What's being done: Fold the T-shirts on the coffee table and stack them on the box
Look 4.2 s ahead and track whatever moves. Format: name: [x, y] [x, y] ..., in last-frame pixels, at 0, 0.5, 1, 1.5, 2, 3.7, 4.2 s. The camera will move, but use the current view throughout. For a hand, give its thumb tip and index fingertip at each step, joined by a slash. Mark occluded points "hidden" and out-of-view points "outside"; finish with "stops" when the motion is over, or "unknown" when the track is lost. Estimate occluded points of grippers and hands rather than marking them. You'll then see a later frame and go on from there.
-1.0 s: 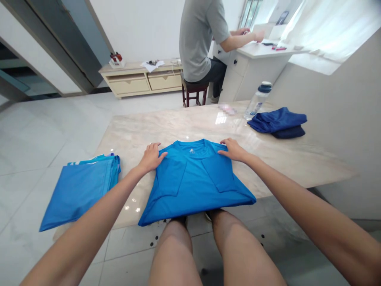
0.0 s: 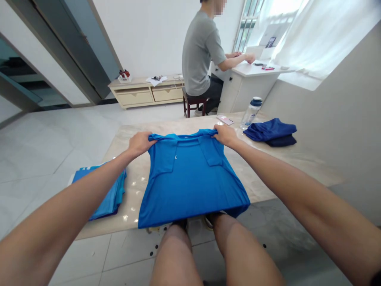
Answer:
bright blue T-shirt: [190, 180] [189, 155] [191, 165] [193, 165] [193, 164] [193, 179] [181, 182]
left hand: [157, 141]/[153, 141] [159, 128]/[155, 129] [164, 181]/[168, 175] [162, 186]/[164, 190] [167, 193]/[167, 190] [249, 197]/[244, 194] [200, 187]/[202, 187]
right hand: [213, 136]/[214, 132] [213, 118]/[214, 117] [229, 169]/[223, 166] [233, 170]/[230, 173] [233, 174]/[233, 172] [231, 163]/[236, 169] [214, 146]/[217, 149]

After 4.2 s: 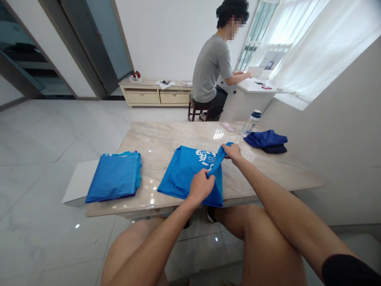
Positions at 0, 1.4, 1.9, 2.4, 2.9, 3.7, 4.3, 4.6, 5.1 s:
bright blue T-shirt: [192, 173] [183, 176] [183, 172] [183, 172] [181, 174] [179, 181] [180, 163] [181, 162] [172, 161]
left hand: [210, 177]/[211, 177] [157, 180]/[155, 187] [164, 180]/[168, 170] [164, 178]/[162, 170] [157, 184]/[155, 177] [169, 174]/[166, 178] [160, 162]/[159, 163] [158, 161]/[155, 165] [149, 161]/[144, 162]
right hand: [221, 146]/[222, 149] [188, 162]/[188, 165] [174, 185]/[172, 172] [182, 209]/[172, 193] [202, 176]/[200, 178] [191, 173]/[197, 175] [199, 152]/[205, 157] [200, 143]/[203, 149] [193, 151]/[194, 148]

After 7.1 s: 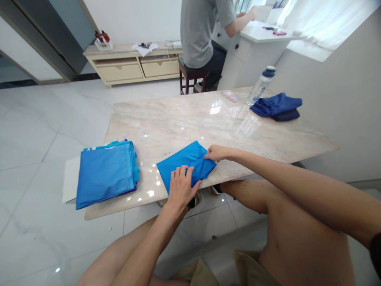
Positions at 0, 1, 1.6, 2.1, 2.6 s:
left hand: [198, 180]/[194, 168] [178, 178]/[180, 172] [187, 193]/[189, 193] [189, 186]/[188, 188] [175, 168]/[170, 157]
right hand: [204, 159]/[209, 161] [196, 145]/[202, 147] [209, 155]/[212, 156] [198, 140]/[198, 140] [185, 185]/[183, 168]

